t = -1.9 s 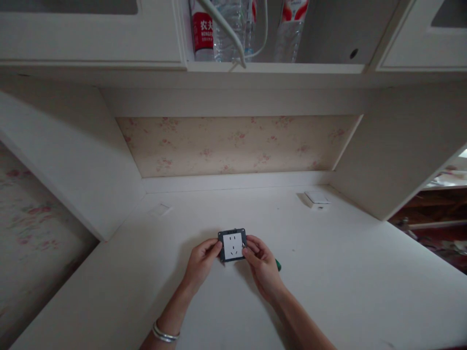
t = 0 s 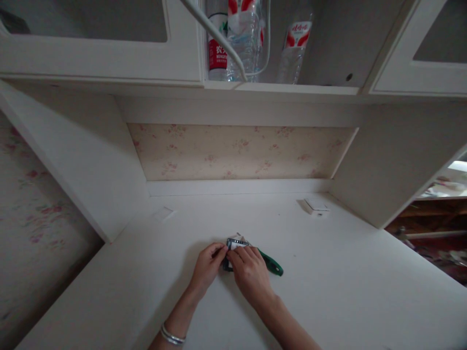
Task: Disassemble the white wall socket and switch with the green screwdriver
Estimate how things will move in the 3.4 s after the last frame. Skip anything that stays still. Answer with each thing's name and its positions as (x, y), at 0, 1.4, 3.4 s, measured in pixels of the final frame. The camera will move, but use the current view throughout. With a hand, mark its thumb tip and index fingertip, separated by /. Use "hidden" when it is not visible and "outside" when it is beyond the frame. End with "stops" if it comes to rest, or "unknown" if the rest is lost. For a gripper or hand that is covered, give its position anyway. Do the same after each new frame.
white socket module with dark rim: (235, 251) (237, 255) (154, 211)
left hand: (228, 248)/(230, 250) (230, 250)/(233, 251) (143, 214)/(141, 213)
right hand: (231, 257)/(227, 256) (230, 262)/(225, 258) (183, 207)/(179, 205)

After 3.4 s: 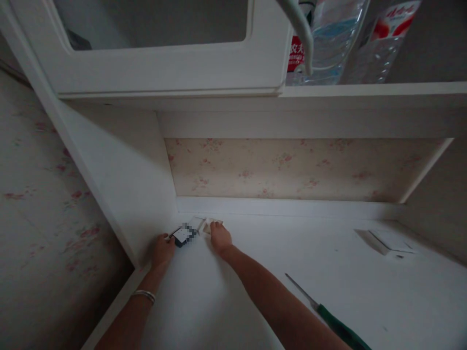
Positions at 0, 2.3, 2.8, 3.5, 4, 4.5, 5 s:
white socket module with dark rim: (183, 234) (182, 224) stops
white switch box with dark insert: (391, 245) (391, 245) (392, 244) (371, 244) (270, 296) (249, 291) (246, 296)
white switch cover frame: (392, 241) (392, 241) (390, 240) (369, 239) (270, 289) (270, 255) (243, 246)
white switch rocker: hidden hidden hidden hidden (277, 297) (255, 290) (250, 290)
white switch rocker: hidden hidden hidden hidden (266, 285) (244, 279) (240, 294)
right hand: (215, 232)/(210, 229) (388, 248)/(393, 243) (381, 240)/(407, 242) (366, 246)/(382, 241) (278, 319)/(280, 274) (269, 266)/(275, 253) (246, 257)/(253, 247)

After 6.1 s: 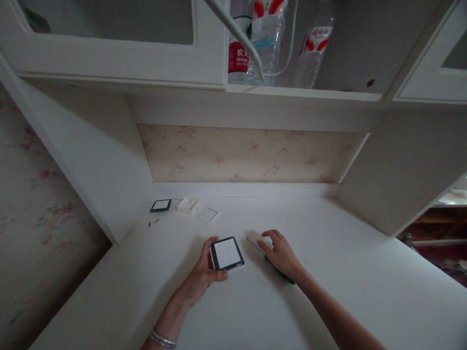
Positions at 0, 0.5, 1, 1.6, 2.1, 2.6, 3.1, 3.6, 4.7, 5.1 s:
green screwdriver: (273, 264) (286, 253) (301, 256) (300, 257) (307, 261) (309, 269) (312, 264) (315, 272) (317, 267) (313, 276)
white switch box with dark insert: (227, 255) (255, 269) (258, 272) (261, 276) (265, 277) (267, 278) (269, 278) (272, 281) (279, 295) (277, 295)
white switch rocker: (231, 252) (258, 265) (260, 268) (262, 271) (263, 271) (263, 271) (263, 271) (264, 271) (260, 261) (211, 238)
white switch rocker: (222, 254) (252, 271) (255, 273) (259, 274) hidden hidden hidden hidden (273, 298) (270, 290)
left hand: (227, 274)/(217, 239) (253, 292)/(244, 252) unknown
right hand: (259, 241)/(260, 236) (291, 262)/(290, 256) (303, 238)/(302, 235) (307, 233)/(304, 245) (320, 240)/(313, 247) (333, 253)/(324, 261) (321, 245)/(318, 250) (333, 255)/(327, 262) (338, 250)/(332, 257) (326, 254)/(326, 262)

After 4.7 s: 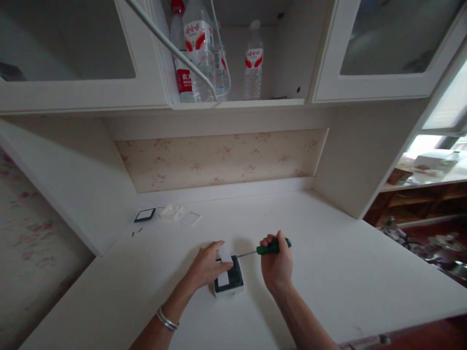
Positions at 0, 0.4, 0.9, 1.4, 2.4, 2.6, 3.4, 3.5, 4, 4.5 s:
green screwdriver: (265, 249) (256, 256) (244, 261) (243, 259) (242, 257) (241, 259) (243, 264) (245, 257) (258, 262) (262, 253)
white switch box with dark insert: (228, 275) (226, 275) (217, 273) (218, 269) (213, 261) (214, 262) (216, 264) stops
white switch rocker: (225, 253) (187, 239) stops
white switch rocker: (223, 278) (220, 272) (211, 266) (209, 262) (200, 257) (200, 258) (201, 259) (201, 255) (187, 243) hidden
left hand: (229, 262)/(224, 241) (192, 245)/(189, 233) (206, 270)/(207, 245) (218, 283)/(220, 251) (210, 273)/(211, 250) (210, 272)/(211, 251) (211, 272)/(211, 251) (211, 268)/(209, 249) (191, 248)/(187, 235) (190, 238)/(188, 226)
right hand: (281, 232)/(278, 239) (268, 236)/(268, 243) (252, 247)/(252, 253) (250, 248)/(251, 252) (251, 248)/(254, 256) (252, 248)/(255, 257) (256, 252)/(255, 261) (257, 249)/(256, 257) (272, 257)/(272, 260) (280, 246)/(278, 247)

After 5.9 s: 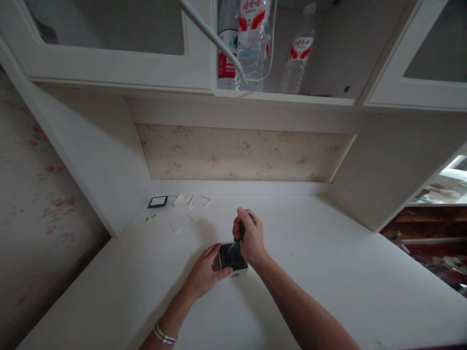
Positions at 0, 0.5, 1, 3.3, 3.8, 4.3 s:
green screwdriver: (240, 233) (230, 236) (227, 235) (221, 234) stops
right hand: (240, 210)/(240, 225) (226, 214)/(228, 227) (218, 218)/(223, 224) (214, 226)/(217, 221) (222, 235)/(219, 225) (218, 240)/(214, 228)

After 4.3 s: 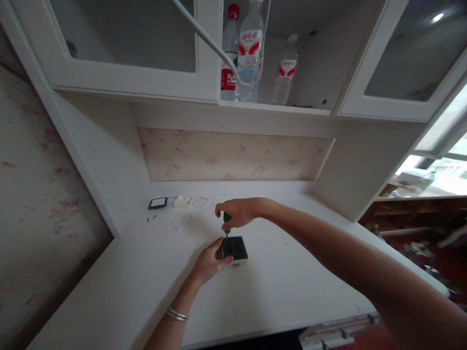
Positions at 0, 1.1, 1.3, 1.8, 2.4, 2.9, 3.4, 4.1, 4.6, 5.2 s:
right hand: (225, 228)/(220, 219) (222, 220)/(219, 218) (222, 226)/(215, 214) (222, 218)/(222, 217) (221, 222)/(220, 215) (224, 234)/(216, 229) (223, 229)/(219, 218) (225, 227)/(221, 222) (225, 223)/(221, 221) (222, 220)/(222, 221)

